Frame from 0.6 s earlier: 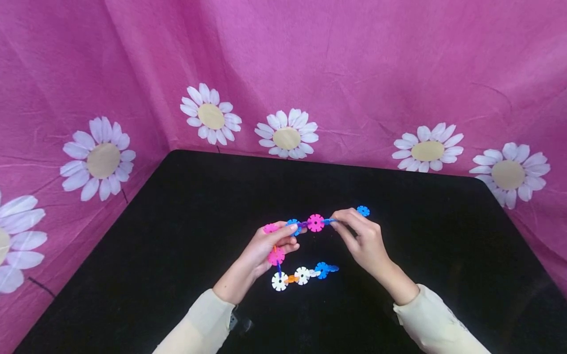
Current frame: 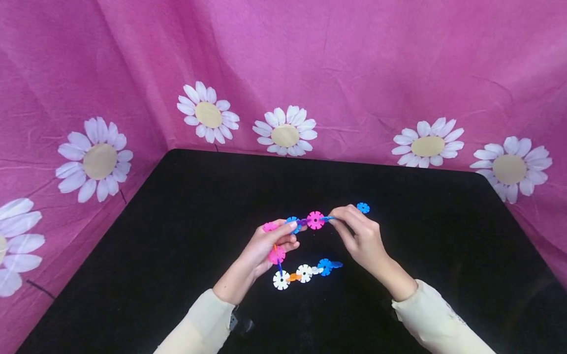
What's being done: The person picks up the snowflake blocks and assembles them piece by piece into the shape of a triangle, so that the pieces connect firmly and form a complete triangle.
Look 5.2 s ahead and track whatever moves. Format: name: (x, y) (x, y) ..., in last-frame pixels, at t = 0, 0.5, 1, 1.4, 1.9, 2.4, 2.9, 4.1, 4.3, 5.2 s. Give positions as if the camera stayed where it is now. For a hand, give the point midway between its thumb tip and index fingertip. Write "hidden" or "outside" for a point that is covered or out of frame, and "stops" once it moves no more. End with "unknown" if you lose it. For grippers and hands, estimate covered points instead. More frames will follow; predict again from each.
blue snowflake block: (362, 207) (362, 207) (362, 207) (362, 207) (363, 207) (351, 206) (351, 211) (343, 210) stops
right hand: (329, 219) (333, 212) (343, 206) (368, 198) (362, 206) (347, 203) (347, 206) (338, 208) stops

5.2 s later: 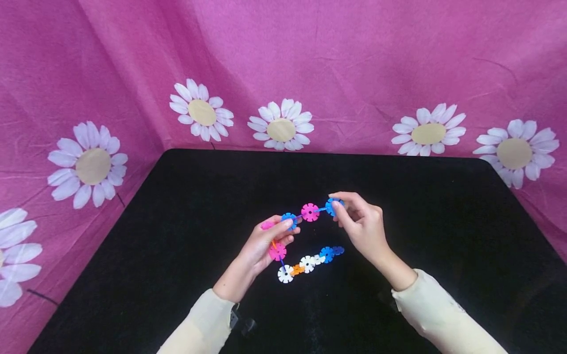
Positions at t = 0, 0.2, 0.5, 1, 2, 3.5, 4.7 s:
multicolored snowflake block chain: (277, 252) (277, 250) (274, 246) (269, 238) (277, 238) (306, 263) (305, 266)
blue snowflake block: (322, 208) (321, 208) (313, 199) (294, 182) (308, 190) (309, 213) (300, 218)
blue snowflake block: (334, 206) (333, 205) (326, 195) (303, 174) (319, 185) (315, 205) (304, 208)
left hand: (291, 218) (289, 216) (284, 211) (270, 202) (276, 205) (301, 216) (302, 206)
right hand: (333, 201) (333, 197) (343, 191) (336, 203) (331, 199) (321, 207) (318, 224)

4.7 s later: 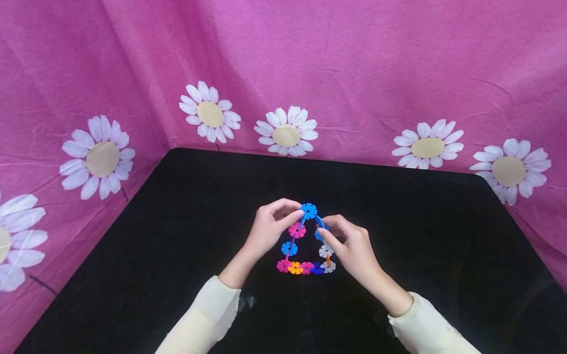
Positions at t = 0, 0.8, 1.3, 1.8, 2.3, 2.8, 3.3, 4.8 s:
multicolored snowflake block chain: (307, 267) (308, 270) (307, 270) (309, 281) (311, 282) (317, 284) (317, 289) (319, 284)
left hand: (306, 209) (308, 213) (309, 213) (310, 216) (313, 216) (317, 216) (317, 217) (312, 216)

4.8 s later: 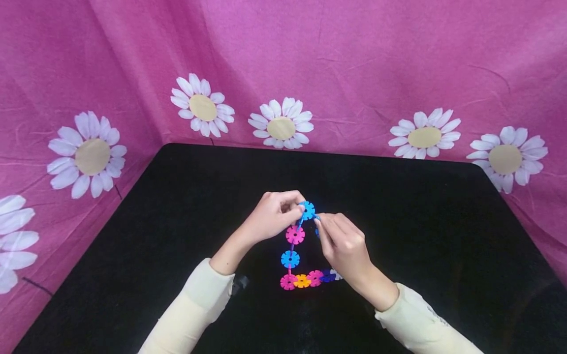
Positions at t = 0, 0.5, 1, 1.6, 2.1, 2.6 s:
multicolored snowflake block chain: (315, 278) (315, 284) (315, 281) (314, 279) (314, 276) (320, 268)
blue snowflake block: (300, 223) (304, 226) (304, 224) (302, 224) (305, 223) (316, 213)
blue snowflake block: (307, 210) (311, 214) (311, 212) (309, 213) (313, 212) (324, 204)
left hand: (307, 210) (313, 213) (311, 211) (310, 212) (307, 206) (304, 221)
right hand: (315, 219) (317, 220) (317, 220) (315, 220) (319, 219) (329, 213)

